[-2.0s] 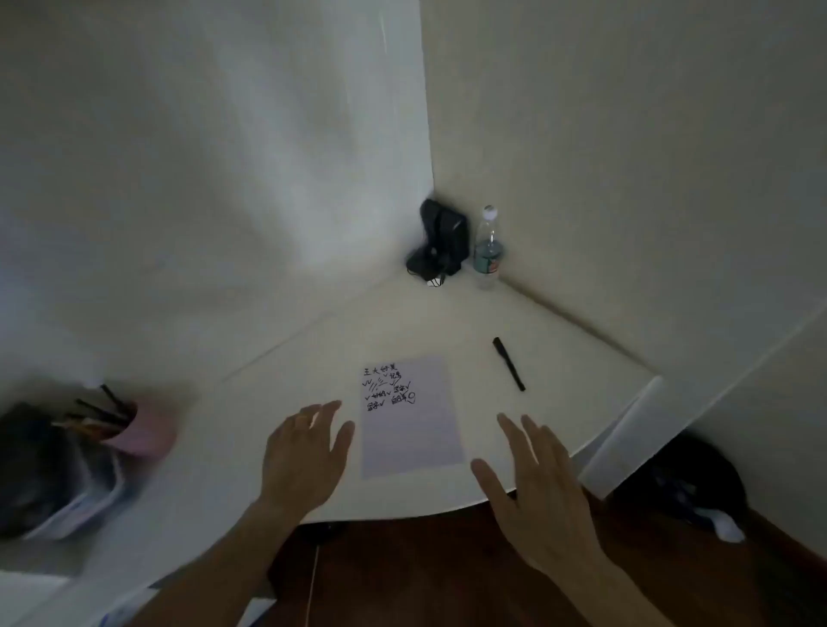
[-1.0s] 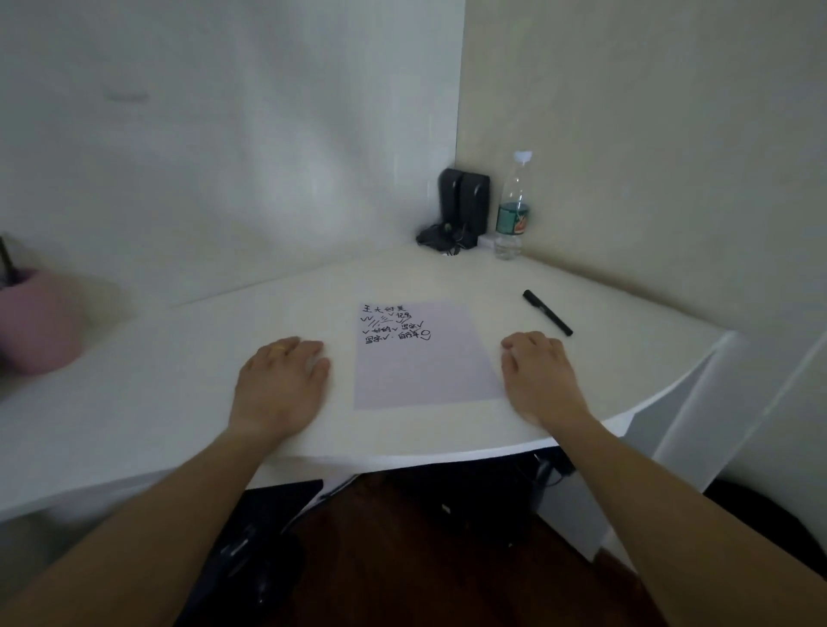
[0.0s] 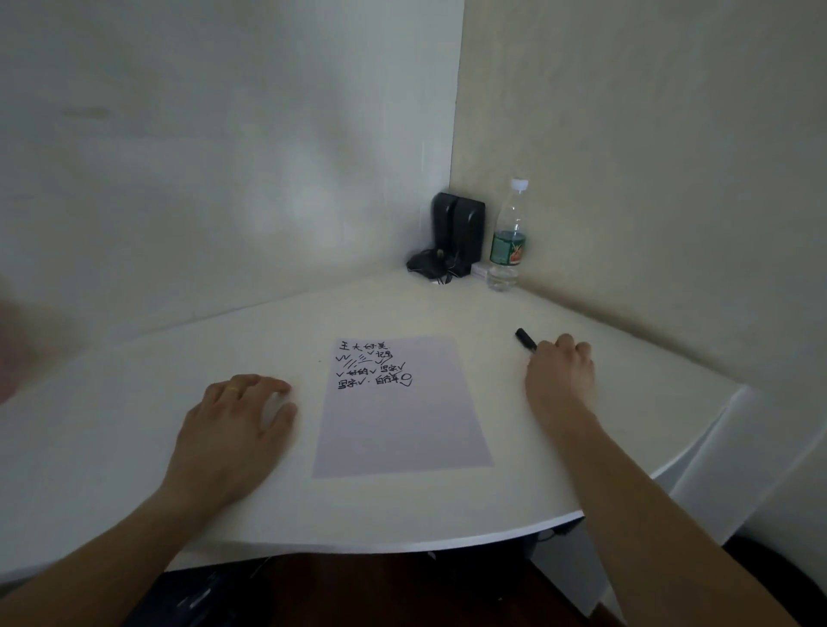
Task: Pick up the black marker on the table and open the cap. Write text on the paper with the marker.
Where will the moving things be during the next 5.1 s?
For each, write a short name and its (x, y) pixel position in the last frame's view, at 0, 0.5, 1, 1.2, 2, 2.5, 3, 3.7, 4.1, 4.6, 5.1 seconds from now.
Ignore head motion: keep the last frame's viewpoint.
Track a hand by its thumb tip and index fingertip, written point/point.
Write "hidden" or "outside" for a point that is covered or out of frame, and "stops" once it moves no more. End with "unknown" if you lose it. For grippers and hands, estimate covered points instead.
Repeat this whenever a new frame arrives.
black marker: (531, 345) (432, 337) (379, 310) (382, 313) (393, 313) (438, 302) (442, 295) (416, 323) (419, 334) stops
black marker cap: (525, 339) (395, 341) (351, 328) (355, 329) (340, 326) (331, 324) (347, 355) (349, 369) (350, 375) stops
left hand: (286, 404)/(286, 394) (293, 392)/(287, 384) (347, 335)/(348, 318) (345, 333)/(345, 315) (347, 318)/(330, 348) (308, 318)/(309, 348) (328, 347)/(336, 351) (339, 371)/(339, 360) stops
right hand: (548, 360)/(547, 356) (436, 338)/(443, 323) (384, 293)/(377, 300) (374, 307)/(368, 321) (386, 300)/(377, 316) (429, 297)/(416, 301) (426, 293)/(414, 291) (394, 334)/(387, 332) (395, 347)/(390, 344) stops

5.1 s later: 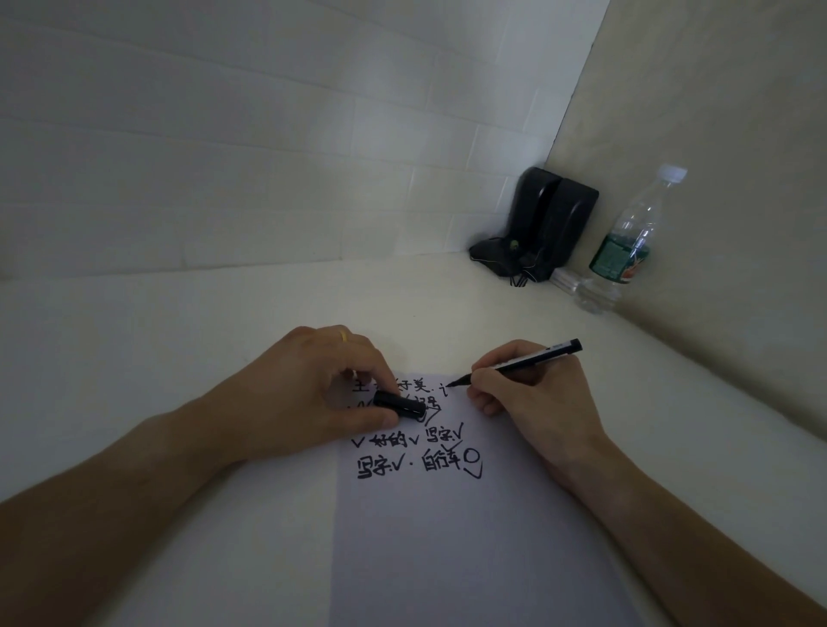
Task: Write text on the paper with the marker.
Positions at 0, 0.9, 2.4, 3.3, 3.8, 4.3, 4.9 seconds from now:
black marker: (514, 365) (521, 368) (530, 370) (537, 368) (539, 369) (528, 375) (536, 376)
right hand: (479, 376)/(474, 376) (480, 380)/(477, 380) (494, 384)/(489, 383) (499, 378)/(495, 378) (501, 381)/(496, 379) (486, 388)/(484, 387) (492, 388)/(493, 391)

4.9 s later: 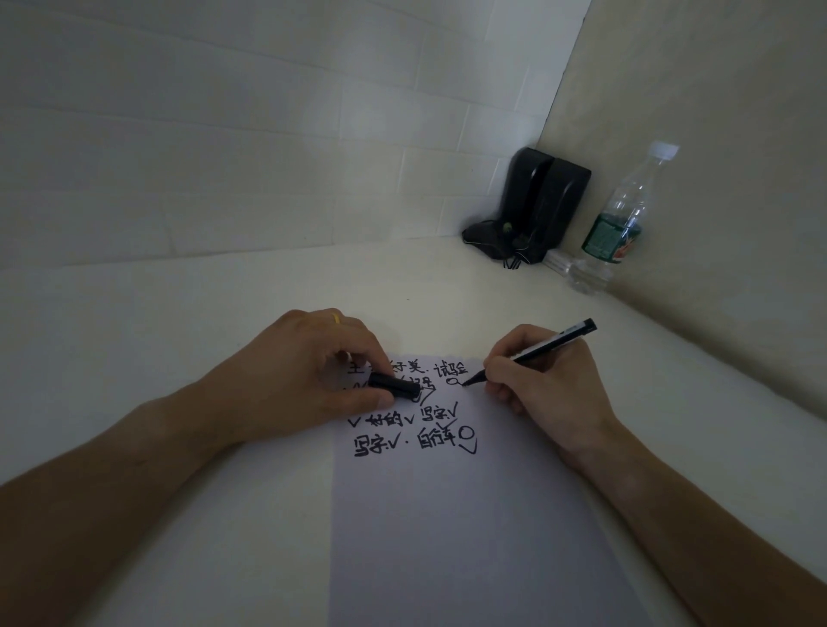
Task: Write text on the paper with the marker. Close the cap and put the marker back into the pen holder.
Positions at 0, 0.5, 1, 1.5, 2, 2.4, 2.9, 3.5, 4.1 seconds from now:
black marker: (529, 354) (535, 352) (516, 358) (545, 346) (563, 308) (540, 320) (519, 327) (498, 350) outside
black marker cap: (394, 385) (394, 385) (395, 386) (394, 386) (391, 335) (394, 332) (405, 336) (421, 352) outside
left hand: (393, 400)/(394, 377) (396, 399)/(395, 375) (396, 399)/(395, 376) (393, 400)/(394, 377) (382, 344)/(383, 340) (380, 334)/(389, 337) (392, 333)/(400, 342) (420, 349)/(423, 356) outside
right hand: (486, 367)/(486, 370) (493, 363)/(492, 367) (477, 375)/(473, 376) (504, 355)/(500, 358) (551, 308)/(529, 298) (502, 342)/(507, 321) (495, 340)/(479, 325) (466, 361)/(452, 340) outside/(41, 134)

